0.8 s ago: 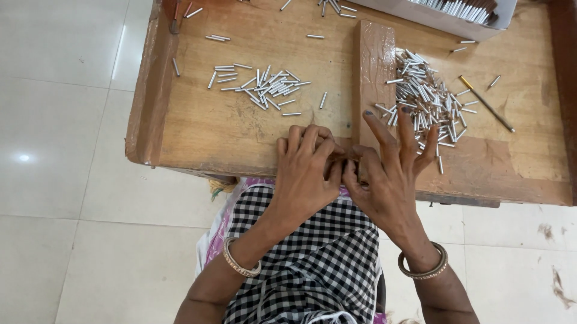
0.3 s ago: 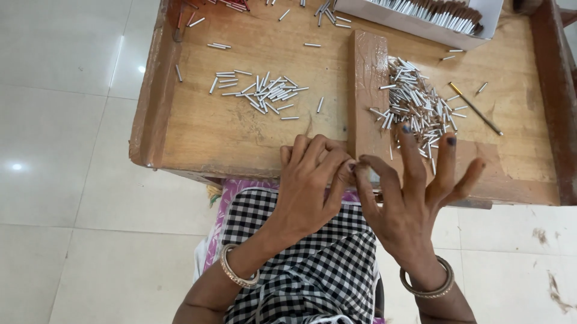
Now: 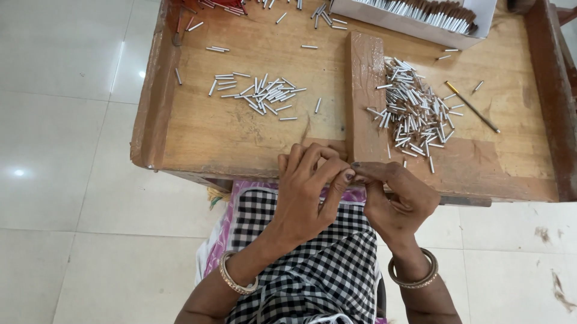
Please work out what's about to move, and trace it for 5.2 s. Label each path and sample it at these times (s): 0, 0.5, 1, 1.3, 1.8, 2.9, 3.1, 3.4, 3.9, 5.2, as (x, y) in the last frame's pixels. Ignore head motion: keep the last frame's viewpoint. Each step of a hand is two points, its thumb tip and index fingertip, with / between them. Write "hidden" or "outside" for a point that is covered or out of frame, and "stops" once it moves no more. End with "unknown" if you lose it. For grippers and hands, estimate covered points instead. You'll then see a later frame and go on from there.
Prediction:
small silver metal tube: (288, 119) (288, 119) (319, 146) (340, 164) (345, 175) (341, 176) (342, 184) (343, 189) hidden hidden
tuft of brown bristles: hidden (338, 155) (338, 155) (338, 155) (338, 155) (338, 155) (338, 155) (338, 155) (343, 155) (352, 180)
left hand: (347, 174)/(345, 169) (348, 178)/(346, 172) (308, 135)/(303, 128) (328, 158)/(326, 155) (340, 173)/(336, 171) (325, 174)/(328, 171) (328, 179)/(331, 177) (332, 183)/(334, 182) (335, 192)/(323, 149) (336, 175)/(334, 173)
right hand: (369, 171)/(362, 166) (378, 171)/(365, 169) (375, 170)/(366, 164) (359, 170)/(360, 165) (371, 172)/(362, 170) (366, 179)/(357, 168) (365, 182)/(354, 178) (363, 188)/(354, 187) (345, 170)/(348, 152) (371, 177)/(363, 173)

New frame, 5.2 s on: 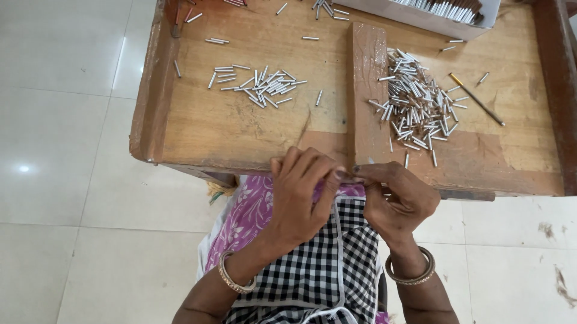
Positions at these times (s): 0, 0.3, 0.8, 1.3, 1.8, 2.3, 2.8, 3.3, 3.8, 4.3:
small silver metal tube: hidden hidden hidden (349, 169) (345, 170) (342, 168) (339, 168) (336, 168) (348, 182) (345, 184)
left hand: (334, 170)/(332, 168) (344, 175)/(344, 171) (301, 130)/(298, 123) (342, 166)/(339, 162) (339, 166)/(332, 162) (325, 164)/(326, 160) (323, 166)/(324, 164) (322, 169)/(326, 167) (331, 179)/(338, 178) (329, 181)/(338, 180)
right hand: (370, 172)/(361, 168) (374, 169)/(365, 169) (366, 166)/(357, 160) (363, 170)/(364, 165) (371, 169)/(363, 165) (362, 175)/(350, 160) (354, 175)/(350, 155) (349, 180)/(355, 170) (363, 184)/(359, 178) (368, 186)/(358, 181)

